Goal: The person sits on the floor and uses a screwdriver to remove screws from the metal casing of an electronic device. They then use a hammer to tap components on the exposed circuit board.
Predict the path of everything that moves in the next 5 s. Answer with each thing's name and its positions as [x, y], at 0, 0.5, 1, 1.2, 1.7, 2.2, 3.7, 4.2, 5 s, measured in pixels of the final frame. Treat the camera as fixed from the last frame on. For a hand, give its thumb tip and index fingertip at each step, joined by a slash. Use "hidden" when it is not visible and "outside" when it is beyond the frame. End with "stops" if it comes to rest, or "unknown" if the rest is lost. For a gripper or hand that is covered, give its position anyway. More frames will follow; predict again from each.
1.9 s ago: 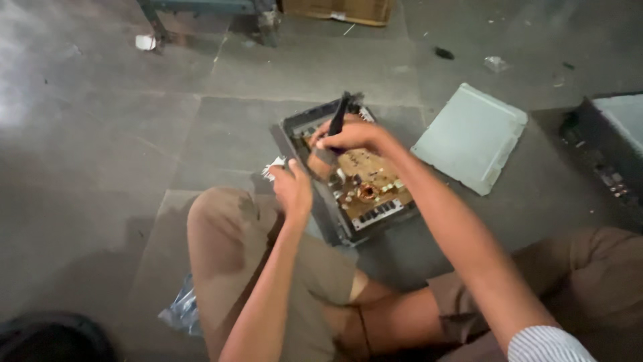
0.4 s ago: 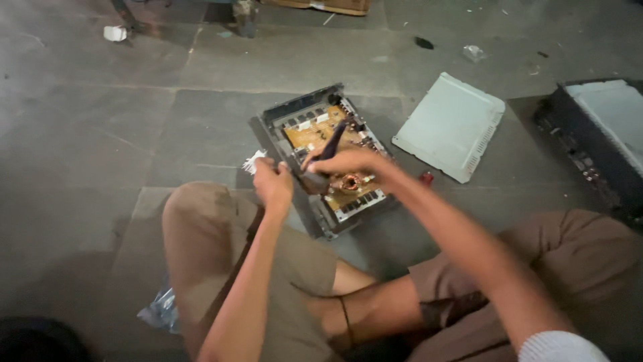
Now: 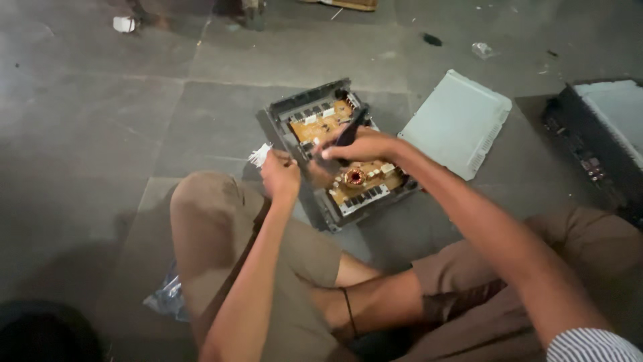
black-handled paintbrush: [340, 146] [336, 169] [335, 186] [352, 176] [347, 169] [332, 166] [358, 174] [354, 180] [369, 165]
right hand: [323, 165]/[313, 161] [325, 170]/[323, 168] [325, 186]/[323, 183] [337, 185]/[339, 189] [336, 156]/[337, 171] [323, 152]/[342, 173] [349, 179]/[368, 176] [342, 176]/[354, 175] [365, 171]/[382, 173]

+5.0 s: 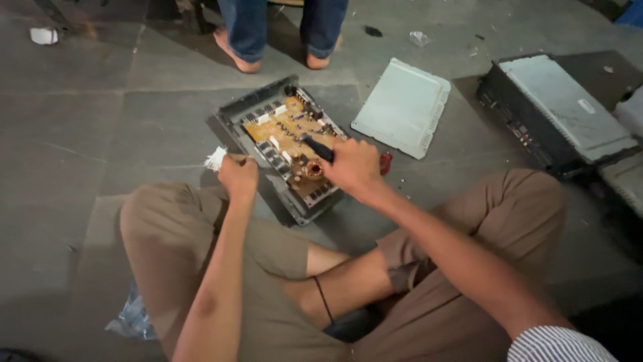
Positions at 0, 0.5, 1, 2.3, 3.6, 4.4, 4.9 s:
black-handled paintbrush: [323, 153] [331, 154] [322, 175] [326, 159] [314, 181] [326, 162] [320, 175]
left hand: [249, 159]/[243, 161] [250, 160]/[243, 161] [251, 162]/[245, 164] [264, 173]/[251, 179] [273, 171]/[263, 184] stops
right hand: [320, 159]/[337, 159] [318, 160]/[333, 161] [308, 167]/[329, 169] [317, 163]/[331, 162] [310, 173]/[322, 174] [325, 166]/[337, 168] [320, 173]/[335, 171]

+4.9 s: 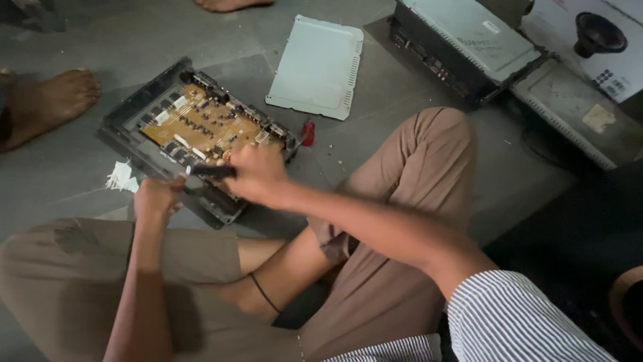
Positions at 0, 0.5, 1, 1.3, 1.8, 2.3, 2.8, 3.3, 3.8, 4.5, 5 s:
black-handled paintbrush: [221, 172] [211, 178] [242, 140] [210, 131] [201, 106] [217, 108] [209, 58] [189, 71] [166, 62] [125, 99] [176, 160]
left hand: [183, 177]/[179, 194] [187, 178]/[181, 192] [183, 179]/[180, 197] [184, 179]/[180, 196] [165, 165]/[164, 190] [169, 166]/[165, 189] [162, 162]/[163, 187] [168, 161]/[168, 183] [165, 164]/[167, 184] [168, 168]/[169, 188] [171, 172]/[170, 187]
right hand: [219, 171]/[238, 162] [199, 190]/[208, 183] [224, 135]/[224, 122] [223, 140]/[223, 132] [194, 111]/[198, 115] [202, 110]/[208, 101] [190, 59]/[200, 73] [173, 72]/[191, 62] [151, 68]/[162, 80] [115, 118]/[134, 127] [195, 142]/[192, 132]

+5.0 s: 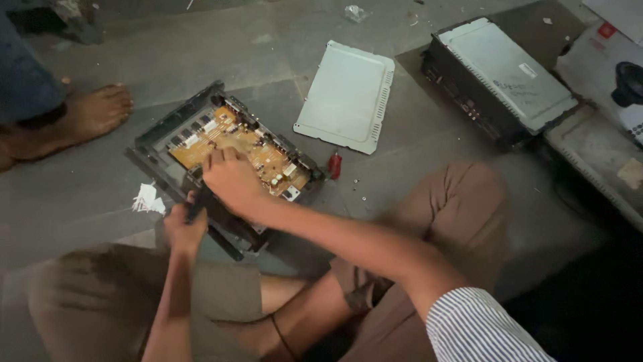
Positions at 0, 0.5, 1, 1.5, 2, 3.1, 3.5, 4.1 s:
black-handled paintbrush: [206, 191] [228, 155] [217, 156] [234, 159] [226, 161] [234, 206] [232, 204] [261, 189]
right hand: [226, 174]/[224, 163] [234, 152]/[235, 150] [222, 170]/[230, 156] [239, 166]/[232, 145] [231, 167]/[235, 163] [256, 202]/[254, 193] [245, 189]/[234, 173] [262, 182]/[259, 172]

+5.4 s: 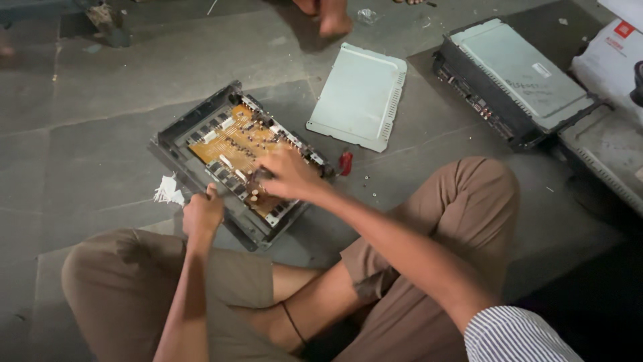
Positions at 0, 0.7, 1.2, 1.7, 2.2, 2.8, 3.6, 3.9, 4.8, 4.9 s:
black-handled paintbrush: [265, 174] [270, 177] [284, 152] [281, 154] [275, 166] [264, 186] [259, 189] [252, 191] [276, 161] [273, 162]
right hand: [262, 168]/[257, 156] [276, 187]/[276, 186] [291, 163]/[292, 159] [287, 162]/[289, 156] [265, 178]/[271, 181] [247, 199]/[248, 194] [248, 207]/[254, 209] [245, 207]/[250, 203] [276, 173]/[278, 168] [275, 173]/[271, 163]

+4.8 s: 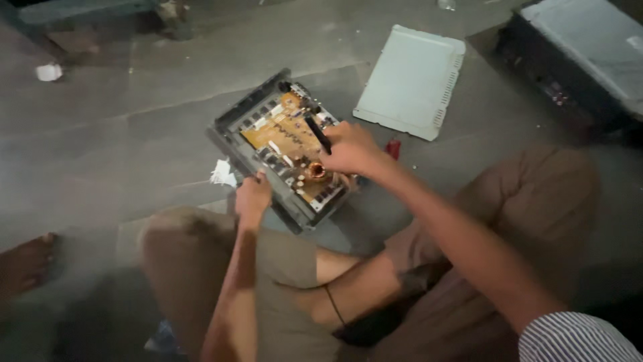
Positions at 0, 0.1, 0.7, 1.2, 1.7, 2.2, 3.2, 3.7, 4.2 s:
black-handled paintbrush: [325, 144] [322, 144] [311, 143] [315, 146] [311, 153] [324, 138] [348, 148] [342, 162] [349, 153]
right hand: [324, 156]/[326, 150] [323, 155]/[320, 145] [314, 160]/[325, 155] [321, 162]/[329, 156] [311, 170]/[319, 162] [327, 157]/[335, 149] [339, 155]/[344, 155] [343, 166]/[348, 161] [337, 159]/[340, 158]

